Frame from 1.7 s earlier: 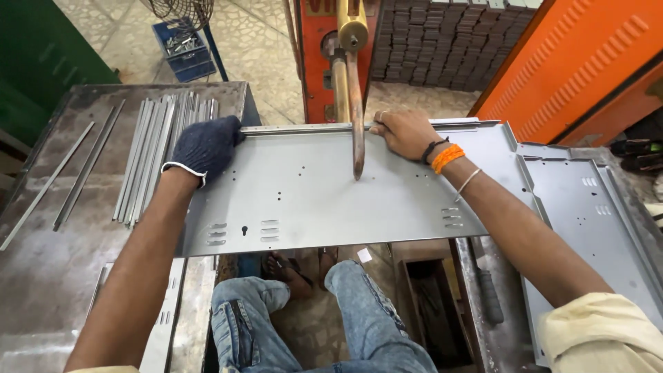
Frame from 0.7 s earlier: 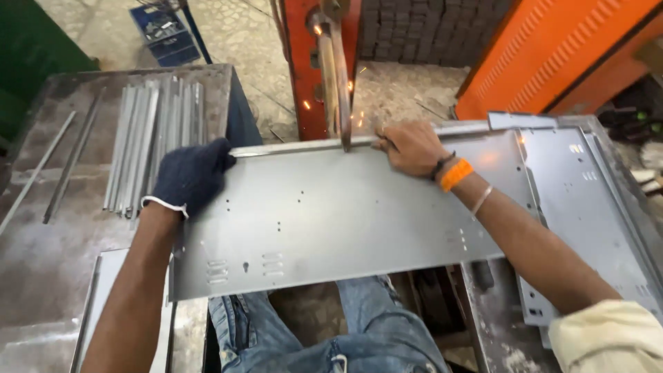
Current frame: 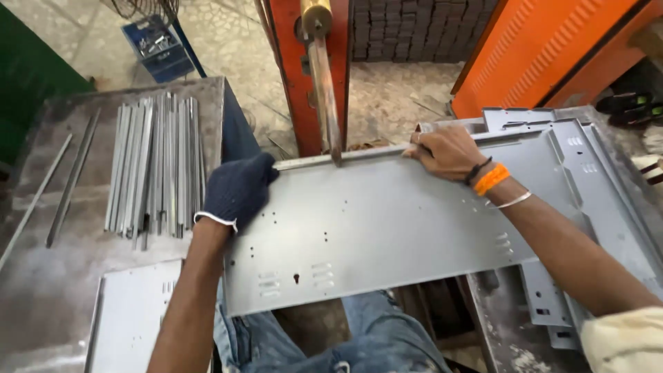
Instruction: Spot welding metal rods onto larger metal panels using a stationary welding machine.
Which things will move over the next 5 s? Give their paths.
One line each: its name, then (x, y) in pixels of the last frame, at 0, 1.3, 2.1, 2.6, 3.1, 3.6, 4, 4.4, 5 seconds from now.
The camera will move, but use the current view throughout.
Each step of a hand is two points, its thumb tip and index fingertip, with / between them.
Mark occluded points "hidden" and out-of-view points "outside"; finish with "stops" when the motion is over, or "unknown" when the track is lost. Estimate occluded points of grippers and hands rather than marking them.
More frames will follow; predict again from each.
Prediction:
grey vented metal panel: (399, 223) (404, 213) (276, 241) (273, 246) (205, 266) (214, 264) (274, 330) outside outside
long metal spacer bar: (394, 150) (394, 136) (275, 162) (260, 166) (189, 187) (201, 192) (259, 247) (288, 291) (276, 298)
thin metal rod: (394, 155) (394, 142) (275, 167) (260, 172) (189, 193) (201, 198) (262, 252) (287, 296) (276, 304)
left hand: (270, 171)/(266, 169) (285, 158)/(280, 157) (286, 178)/(278, 151) (317, 161)/(299, 157) (264, 182)/(242, 184) (256, 182)/(234, 185) (305, 246)/(281, 250) (339, 289)/(316, 288) (335, 304)/(317, 285)
right hand: (405, 146)/(424, 144) (400, 145)/(423, 141) (358, 150)/(372, 151) (362, 150)/(369, 146) (368, 159)/(365, 154) (371, 156)/(354, 129) (383, 218)/(373, 202) (385, 292)/(383, 263) (386, 276)/(381, 259)

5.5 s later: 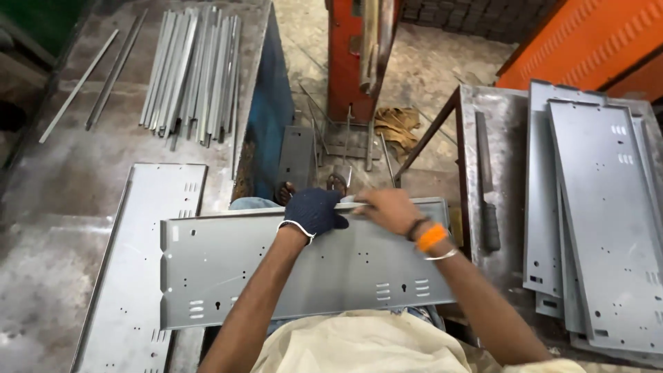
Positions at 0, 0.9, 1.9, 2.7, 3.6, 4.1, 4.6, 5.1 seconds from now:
grey vented metal panel: (309, 264) (218, 257) (201, 166) hidden hidden hidden hidden hidden
grey vented metal panel: (611, 223) (611, 223) (611, 223) (605, 212) (549, 175) (417, 122) (369, 108) (375, 90)
long metal spacer bar: (316, 205) (364, 187) (429, 205) (553, 207) (603, 139) (494, 69) (518, 91) (385, 53)
thin metal rod: (309, 212) (174, 246) hidden hidden hidden hidden hidden hidden
left hand: (346, 225)/(337, 204) (188, 227)/(188, 225) (421, 218)/(426, 206) (458, 232)/(459, 229) (482, 188)/(486, 171) (359, 163)/(356, 143) (288, 109)/(267, 88) (272, 87)/(266, 24)
right hand: (358, 216)/(358, 200) (389, 207)/(390, 209) (443, 225)/(455, 228) (555, 225)/(559, 219) (593, 181)/(583, 182) (472, 126)/(462, 114) (534, 105)/(538, 94) (417, 52)/(432, 42)

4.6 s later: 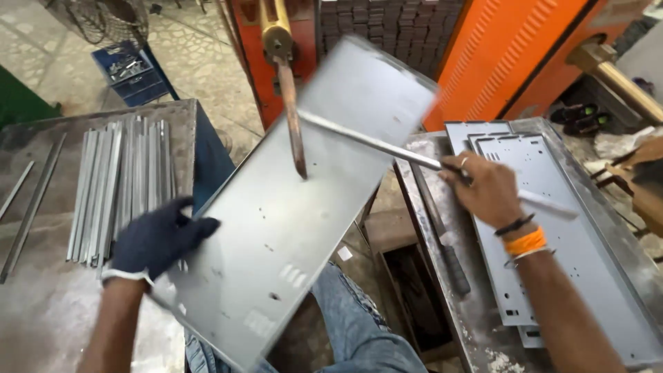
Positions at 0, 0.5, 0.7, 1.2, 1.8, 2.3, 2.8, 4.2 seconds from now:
grey vented metal panel: (295, 207) (293, 195) (291, 199) (289, 189) (287, 186) (284, 194) (298, 204) (283, 202)
long metal spacer bar: (425, 161) (301, 148) (293, 134) (317, 128) (321, 128) (291, 133) (301, 136) (284, 138)
thin metal rod: (184, 235) (184, 235) (184, 235) (184, 235) (172, 237) (84, 204) (183, 204) (285, 143)
left hand: (217, 224)/(193, 206) (194, 209)/(176, 153) (177, 178)/(181, 162) (113, 201)/(116, 206) (182, 283)/(174, 283) (28, 345)/(34, 334) (28, 280)/(39, 266) (156, 169)/(157, 161)
right hand: (441, 171)/(442, 159) (330, 142)/(339, 132) (324, 131)/(335, 115) (341, 133)/(350, 133) (343, 135)/(351, 133) (324, 128)/(330, 125) (327, 129)/(336, 125) (322, 134)/(323, 128)

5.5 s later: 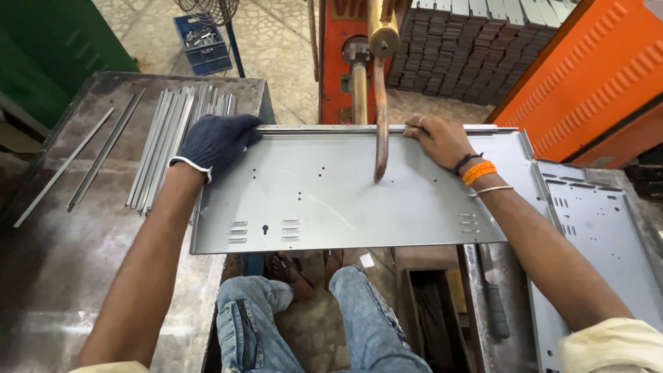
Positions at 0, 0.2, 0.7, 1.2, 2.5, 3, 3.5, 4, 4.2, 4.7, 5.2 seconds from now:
grey vented metal panel: (363, 192) (363, 192) (367, 195) (387, 237) (443, 245) (493, 248) (500, 257) (368, 247) (352, 242) (317, 248) (312, 256)
long metal spacer bar: (373, 127) (376, 128) (380, 131) (403, 166) (460, 174) (502, 178) (503, 184) (382, 174) (370, 169) (329, 173) (323, 177)
thin metal rod: (373, 133) (376, 133) (380, 136) (402, 171) (459, 179) (501, 183) (502, 189) (381, 179) (369, 175) (327, 178) (321, 183)
left hand: (258, 134)/(259, 124) (251, 132)/(254, 125) (254, 134)/(256, 128) (276, 171)/(273, 165) (336, 166)/(333, 162) (374, 162)/(374, 161) (380, 152)/(374, 154) (268, 180)/(248, 184) (251, 174)/(232, 175) (366, 183)/(356, 175) (363, 185)/(346, 184)
right hand: (407, 130)/(409, 125) (406, 131)/(410, 129) (401, 132)/(412, 136) (422, 169)/(440, 174) (465, 180)/(482, 177) (510, 185)/(543, 192) (511, 194)/(539, 203) (439, 181)/(451, 176) (430, 178)/(444, 179) (404, 182)/(413, 180) (403, 182)/(413, 185)

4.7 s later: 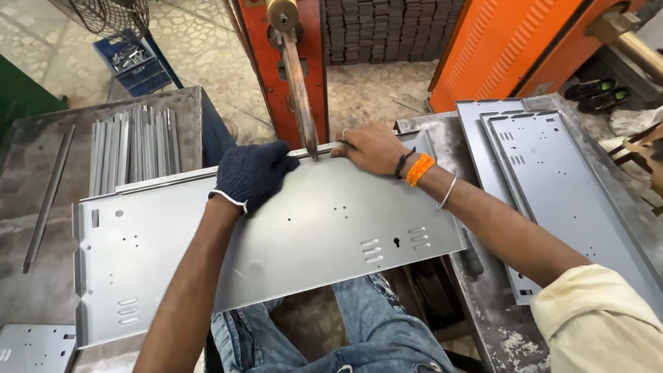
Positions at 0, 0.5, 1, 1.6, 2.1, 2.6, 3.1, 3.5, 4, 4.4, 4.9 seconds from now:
grey vented metal panel: (269, 238) (267, 247) (269, 245) (213, 267) (206, 271) (215, 300) outside outside outside outside (300, 372)
long metal spacer bar: (259, 164) (255, 169) (255, 163) (204, 187) (198, 190) (205, 223) (272, 302) (285, 307) (274, 313) (275, 310) (282, 307)
thin metal rod: (259, 169) (255, 175) (255, 169) (204, 193) (198, 196) (205, 229) (274, 308) (286, 312) (276, 319) (277, 316) (284, 313)
left hand: (296, 163)/(286, 158) (294, 166)/(279, 170) (293, 164)/(279, 167) (237, 186)/(228, 185) (227, 190)/(216, 189) (234, 218)/(218, 222) (299, 299)/(285, 298) (318, 320)/(300, 301) (308, 322)/(289, 305) (309, 319)/(290, 302) (311, 316)/(292, 301)
right hand: (334, 151)/(345, 147) (335, 152)/(347, 152) (336, 151)/(346, 151) (357, 146)/(351, 141) (356, 147)/(343, 140) (355, 162)/(343, 153) (397, 256)/(381, 248) (385, 292)/(382, 264) (377, 288)/(370, 266) (370, 272)/(360, 259) (318, 308)/(315, 287)

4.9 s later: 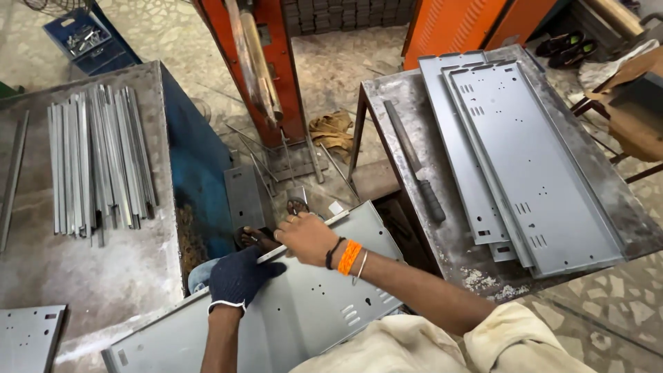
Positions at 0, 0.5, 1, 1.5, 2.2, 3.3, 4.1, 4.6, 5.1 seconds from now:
grey vented metal panel: (275, 316) (277, 313) (257, 321) (214, 325) (105, 372) hidden hidden (125, 268) (125, 268)
grey vented metal panel: (530, 166) (530, 166) (530, 166) (530, 166) (530, 166) (516, 165) (439, 180) (293, 136) (255, 127)
long metal spacer bar: (254, 261) (261, 259) (336, 214) (352, 221) (249, 246) (499, 191) (448, 136) (367, 84) (403, 92)
thin metal rod: (256, 266) (256, 266) (240, 269) (163, 330) outside hidden hidden hidden hidden
left hand: (282, 267)/(264, 257) (274, 269)/(264, 258) (257, 267)/(245, 261) (181, 296)/(176, 305) (85, 306)/(86, 295) (373, 192)/(380, 191) (417, 175)/(416, 164) (256, 167)/(259, 156) (276, 187)/(274, 178)
right hand: (289, 259)/(284, 241) (282, 264)/(277, 244) (355, 213)/(358, 203) (370, 234)/(373, 235) (273, 250)/(280, 248) (479, 172)/(490, 171) (441, 134)/(443, 144) (352, 125)/(346, 119) (361, 96)/(379, 83)

